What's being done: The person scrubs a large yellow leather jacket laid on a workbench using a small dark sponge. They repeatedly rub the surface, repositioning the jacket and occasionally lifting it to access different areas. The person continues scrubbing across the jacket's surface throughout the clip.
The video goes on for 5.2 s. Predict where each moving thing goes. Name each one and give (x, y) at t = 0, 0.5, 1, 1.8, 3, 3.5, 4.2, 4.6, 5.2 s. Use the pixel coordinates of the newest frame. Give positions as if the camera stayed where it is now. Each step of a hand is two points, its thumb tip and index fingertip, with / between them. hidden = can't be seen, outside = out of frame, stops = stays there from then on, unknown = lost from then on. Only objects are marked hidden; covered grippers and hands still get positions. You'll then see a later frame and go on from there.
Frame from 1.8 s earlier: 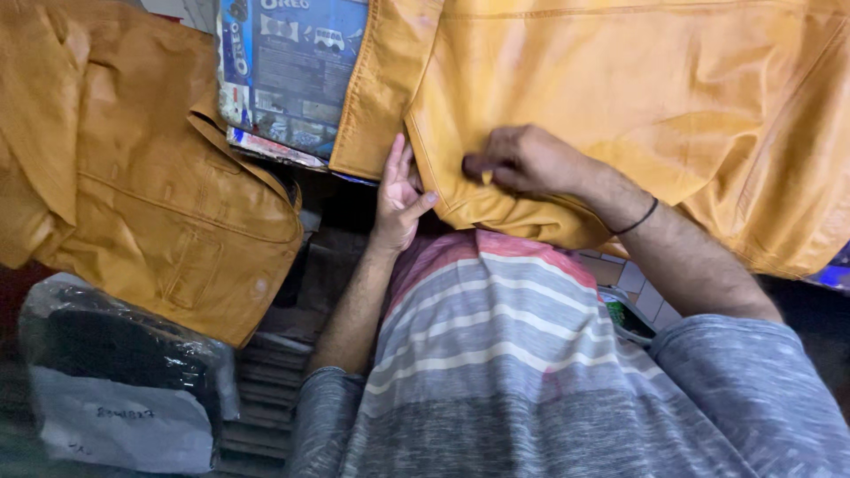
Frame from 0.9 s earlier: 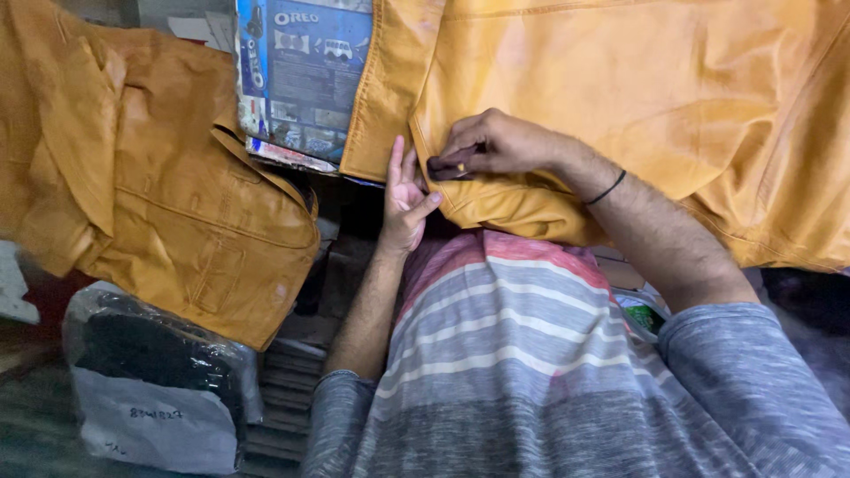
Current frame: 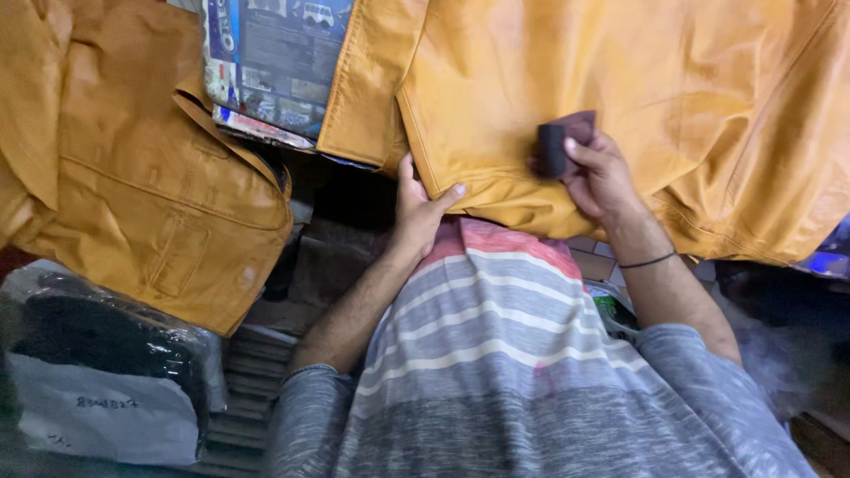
yellow leather jacket: (604, 73) (611, 84) (604, 84) (599, 88) (608, 93) (610, 91) (590, 89) (592, 96) (595, 97)
small dark sponge: (560, 146) (570, 136) (544, 145) (481, 179) (458, 190) (497, 161) (576, 157) (515, 183) (542, 181)
left hand: (466, 186)/(431, 147) (490, 196)/(493, 187) (483, 217)/(489, 196) (481, 215)/(490, 194) (462, 214)/(454, 170) (463, 217)/(453, 169) (488, 207)/(494, 202) (476, 204)/(493, 198) (482, 214)/(501, 208)
right hand: (568, 142)/(559, 126) (572, 141)/(571, 120) (559, 156)/(548, 129) (517, 173)/(495, 151) (478, 177)/(454, 169) (515, 167)/(493, 157) (572, 164)/(574, 138) (546, 182)/(522, 164) (557, 190)/(536, 176)

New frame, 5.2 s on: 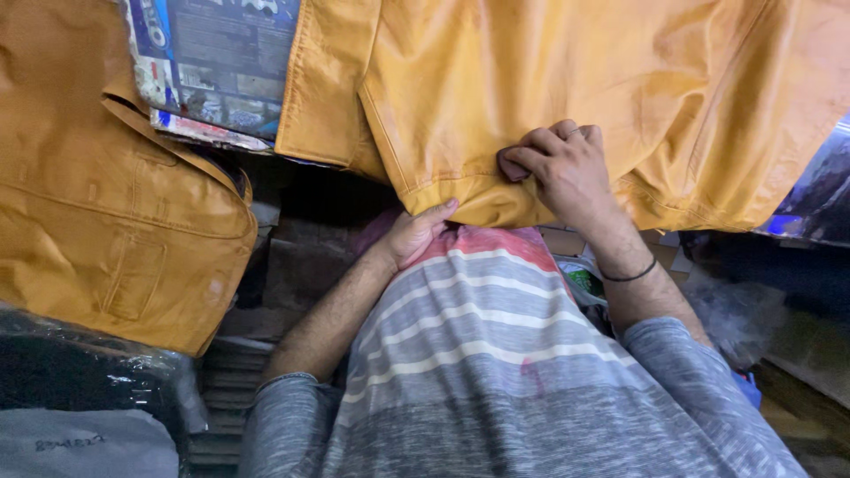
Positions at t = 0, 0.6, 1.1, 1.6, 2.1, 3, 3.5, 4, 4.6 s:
yellow leather jacket: (564, 73) (577, 68) (582, 64) (583, 74) (588, 77) (584, 69) (599, 65) stops
small dark sponge: (513, 165) (488, 137) (438, 127) (455, 163) (458, 44) (416, 131) (504, 88) outside (437, 11)
left hand: (452, 201)/(471, 192) (432, 182)/(391, 135) (431, 187)/(391, 136) (433, 181)/(400, 129) (430, 185)/(388, 130) (430, 188)/(382, 126) (362, 109)/(324, 81) outside outside
right hand: (528, 174)/(506, 160) (504, 144)/(499, 122) (469, 112)/(453, 91) (482, 157)/(463, 132) (455, 94)/(440, 63) (438, 125)/(417, 110) (512, 101)/(500, 77) (468, 46)/outside (449, 36)/(438, 11)

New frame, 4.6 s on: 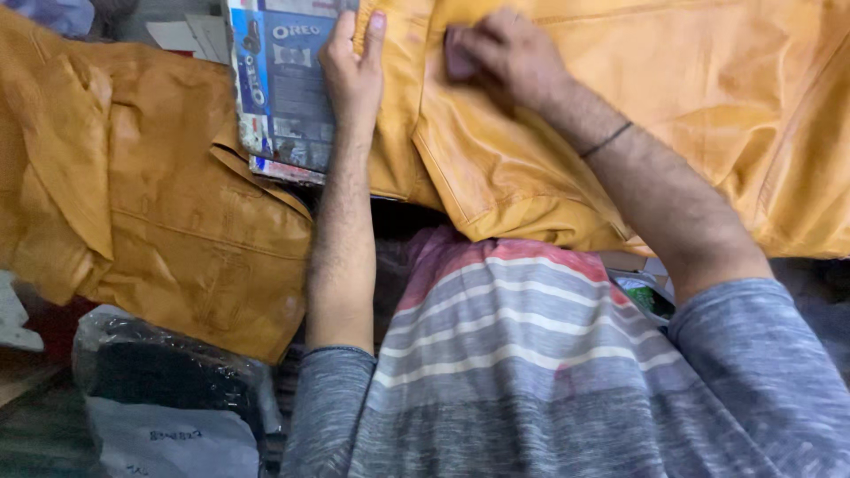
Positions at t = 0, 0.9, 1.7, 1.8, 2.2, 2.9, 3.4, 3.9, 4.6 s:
yellow leather jacket: (624, 93) (633, 85) (665, 83) (635, 120) (657, 96) (645, 83) (655, 80) (658, 96) (681, 53)
small dark sponge: (460, 54) (596, 127) (526, 133) (607, 45) (814, 137) outside outside outside outside
left hand: (381, 17)/(373, 30) (456, 182)/(417, 134) (450, 191)/(427, 157) (451, 193)/(432, 159) (443, 176)/(412, 145) (413, 42)/(382, 23) (400, 51)/(378, 47) (411, 130)/(384, 118) (482, 48)/(512, 25)
right hand: (472, 75)/(461, 54) (597, 152)/(597, 125) (560, 99)/(545, 82) (592, 79)/(585, 63) (806, 143)/(823, 130) outside outside outside outside

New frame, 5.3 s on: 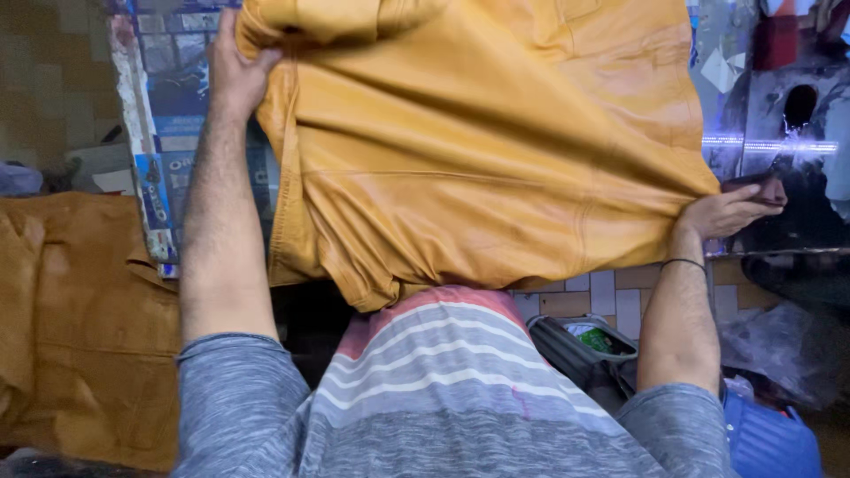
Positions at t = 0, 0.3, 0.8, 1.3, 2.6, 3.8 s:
yellow leather jacket: (478, 139) (480, 146) (481, 142) (493, 168) (517, 176) (503, 157)
small dark sponge: (757, 193) (754, 188) (532, 36) (540, 29) (729, 68) (697, 161)
left hand: (291, 55)/(256, 14) (272, 77)/(234, 17) (465, 177)/(460, 137) (485, 132)/(488, 108) (452, 151)/(473, 131) (426, 110)/(418, 85)
right hand: (776, 171)/(815, 203) (778, 164)/(819, 198) (546, 40)/(544, 23) (546, 21)/(541, 4) (752, 56)/(771, 31) (724, 145)/(736, 132)

